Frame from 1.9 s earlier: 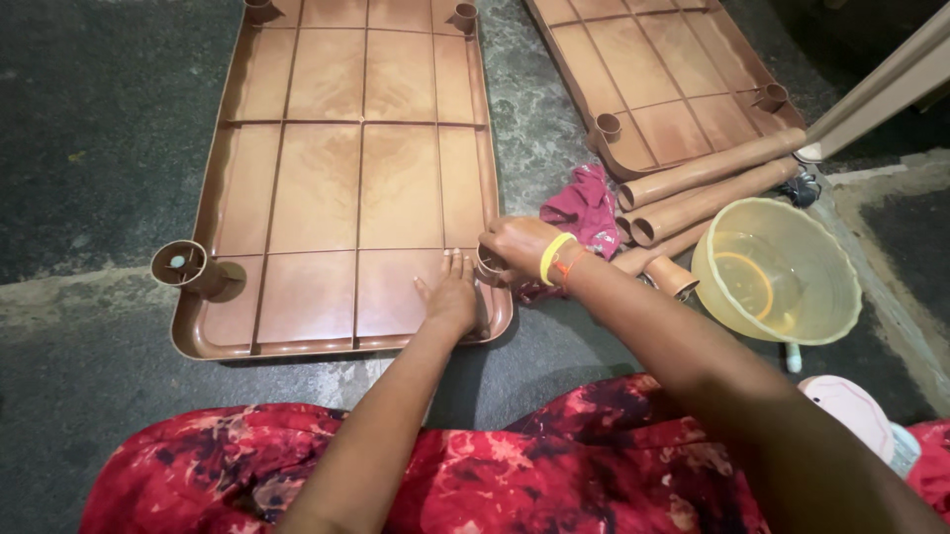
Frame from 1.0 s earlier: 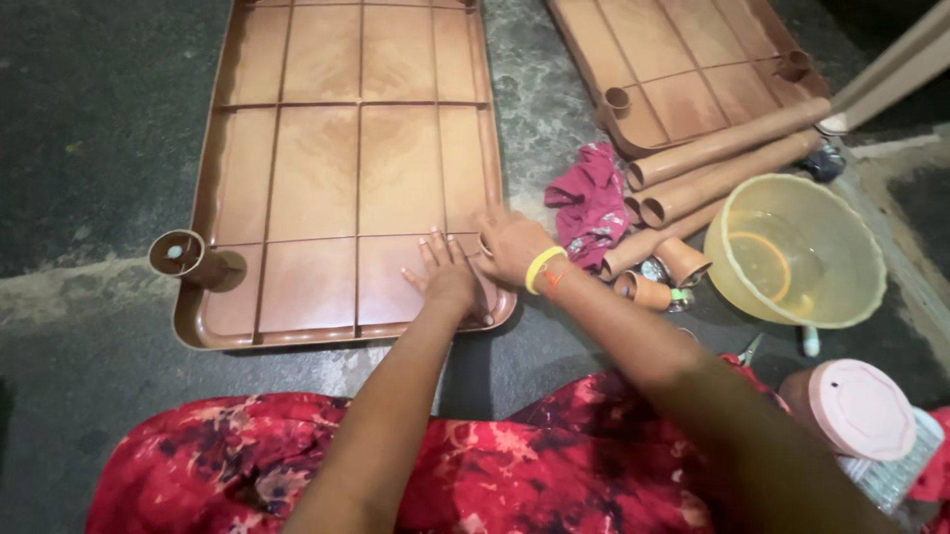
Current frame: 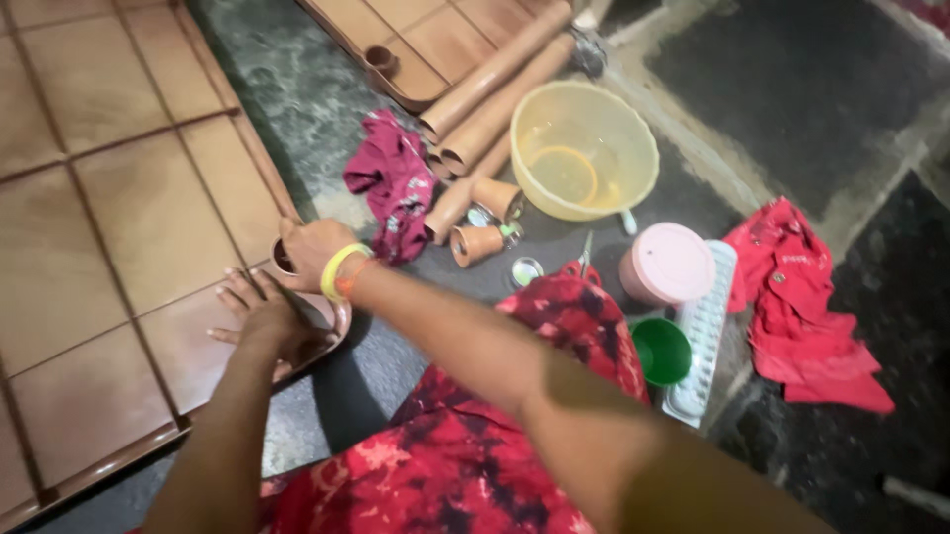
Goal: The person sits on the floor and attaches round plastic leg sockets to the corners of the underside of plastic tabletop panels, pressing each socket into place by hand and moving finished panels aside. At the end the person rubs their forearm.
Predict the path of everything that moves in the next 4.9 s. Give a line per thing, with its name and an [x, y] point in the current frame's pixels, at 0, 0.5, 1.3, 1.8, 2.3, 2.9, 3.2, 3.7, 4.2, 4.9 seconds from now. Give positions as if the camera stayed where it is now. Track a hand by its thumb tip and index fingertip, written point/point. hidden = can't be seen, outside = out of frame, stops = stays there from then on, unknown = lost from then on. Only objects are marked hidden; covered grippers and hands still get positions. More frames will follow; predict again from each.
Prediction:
short brown plastic leg socket: [292, 255] [295, 261] [299, 260] [299, 253] [300, 254] [306, 249] [312, 248] [311, 250] [302, 247] [296, 242]
left hand: [335, 341]/[250, 270] [341, 345]/[259, 270] [340, 345]/[253, 275] [339, 344]/[249, 273] [338, 344]/[250, 275] [330, 268]/[263, 246] [341, 238]/[289, 231] [343, 261]/[285, 218] [331, 263]/[314, 230] [322, 260]/[310, 230]
right hand: [272, 282]/[292, 226] [312, 263]/[285, 252] [324, 282]/[260, 234] [291, 287]/[297, 204] [298, 283]/[312, 208] [331, 284]/[343, 283] [328, 302]/[336, 296] [334, 295]/[331, 277] [336, 299]/[337, 298] [329, 298]/[334, 295]

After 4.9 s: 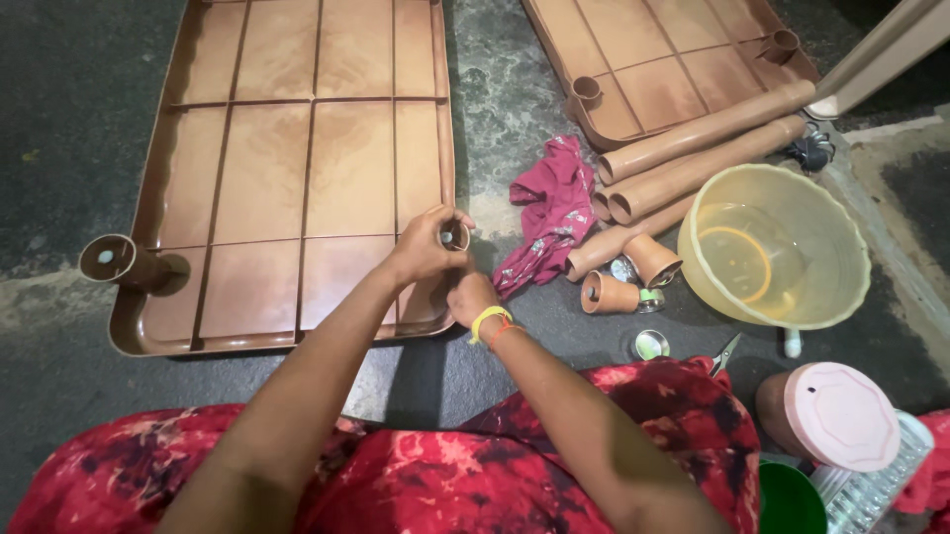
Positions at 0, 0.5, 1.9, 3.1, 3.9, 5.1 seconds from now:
left hand: [466, 259]/[467, 228] [466, 221]/[455, 221] [439, 332]/[396, 236] [439, 327]/[395, 233] [439, 326]/[397, 228] [446, 321]/[398, 228]
right hand: [452, 289]/[456, 287] [440, 287]/[440, 270] [446, 189]/[415, 201] [411, 209]/[403, 230] [416, 206]/[413, 219] [437, 192]/[429, 209]

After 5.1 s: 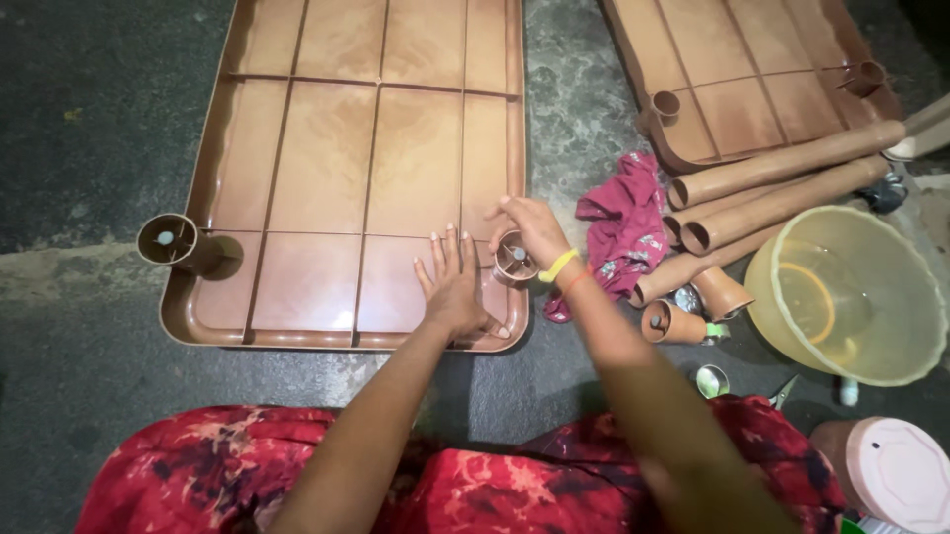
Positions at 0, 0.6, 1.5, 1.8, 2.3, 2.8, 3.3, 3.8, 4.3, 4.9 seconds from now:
right hand: [511, 199]/[498, 215] [524, 288]/[496, 230] [506, 287]/[488, 252] [498, 270]/[510, 254] [533, 289]/[500, 267] [494, 268]/[524, 231] [532, 282]/[513, 242] [504, 294]/[486, 234] [523, 285]/[512, 238] [504, 282]/[483, 245]

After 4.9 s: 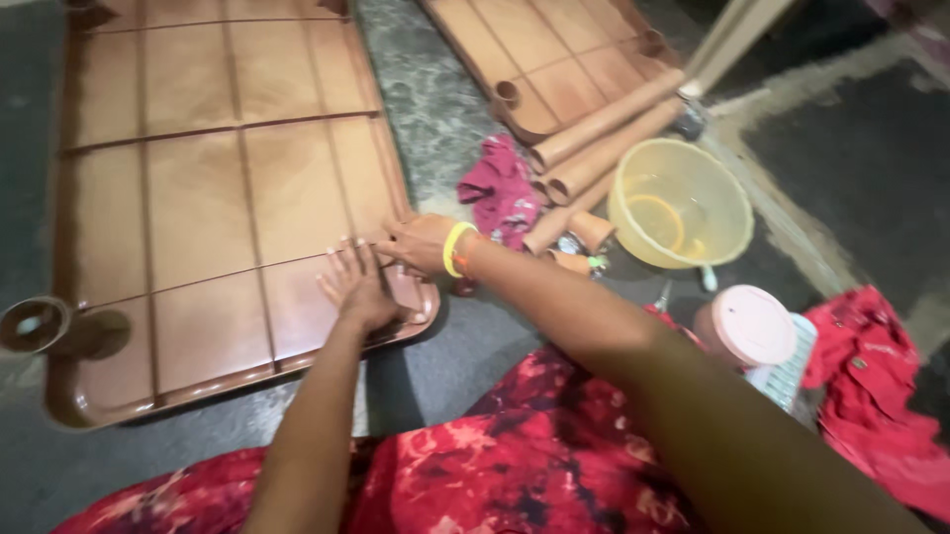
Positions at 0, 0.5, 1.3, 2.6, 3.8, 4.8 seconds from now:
left hand: [423, 322]/[357, 240] [423, 319]/[365, 239] [426, 324]/[362, 243] [424, 327]/[358, 245] [447, 256]/[382, 226] [436, 243]/[411, 223]
right hand: [412, 275]/[383, 249] [386, 253]/[396, 233] [412, 271]/[420, 232] [413, 281]/[383, 257] [422, 289]/[430, 285] [417, 296]/[425, 296]

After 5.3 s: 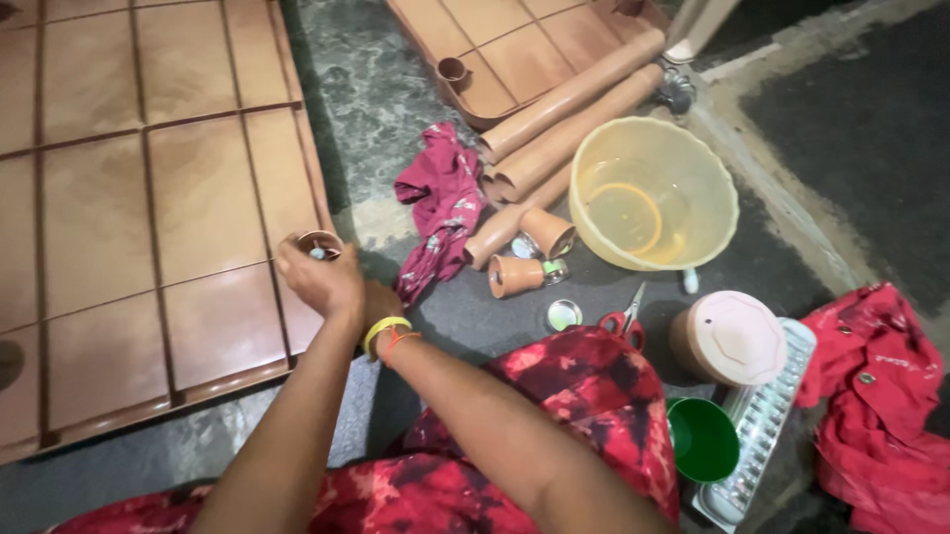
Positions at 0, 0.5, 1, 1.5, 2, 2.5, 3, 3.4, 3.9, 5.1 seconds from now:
short brown plastic leg socket: [319, 251] [322, 254] [315, 252] [316, 246] [310, 249] [313, 250] [308, 256] [299, 254] [300, 263] [321, 261]
brown ribbed plastic tabletop panel: [144, 131] [153, 135] [131, 126] [131, 118] [122, 121] [129, 125] [128, 121] [128, 118] [120, 136] [99, 114]
left hand: [355, 247]/[308, 240] [353, 256]/[302, 227] [339, 265]/[320, 235] [341, 254]/[314, 230] [335, 248]/[295, 232] [337, 261]/[291, 225] [325, 281]/[312, 247] [334, 254]/[286, 241] [324, 276]/[298, 242] [309, 349]/[243, 274]
right hand: [343, 302]/[352, 306] [337, 304]/[349, 307] [341, 306]/[347, 309] [340, 310]/[350, 312] [340, 309]/[350, 310] [334, 312]/[349, 309] [335, 318]/[355, 319] [325, 321]/[341, 317] [327, 323]/[349, 323] [326, 283]/[302, 248]

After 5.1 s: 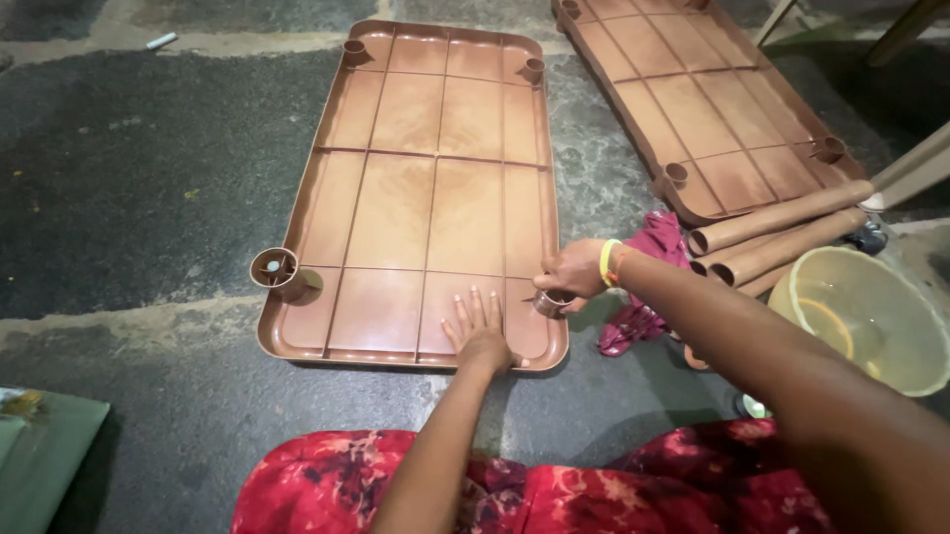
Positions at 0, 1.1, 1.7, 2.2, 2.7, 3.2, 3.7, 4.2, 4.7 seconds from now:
left hand: [526, 365]/[489, 290] [526, 364]/[489, 291] [527, 363]/[490, 290] [523, 361]/[488, 289] [526, 364]/[488, 291] [527, 362]/[489, 288] [520, 359]/[490, 292] [594, 296]/[538, 263] [578, 292]/[563, 268]
right hand: [563, 314]/[548, 283] [540, 310]/[554, 274] [543, 289]/[547, 242] [544, 302]/[546, 259] [528, 283]/[569, 264] [531, 279]/[562, 268] [553, 316]/[579, 288] [549, 328]/[549, 328] [545, 338]/[545, 338]

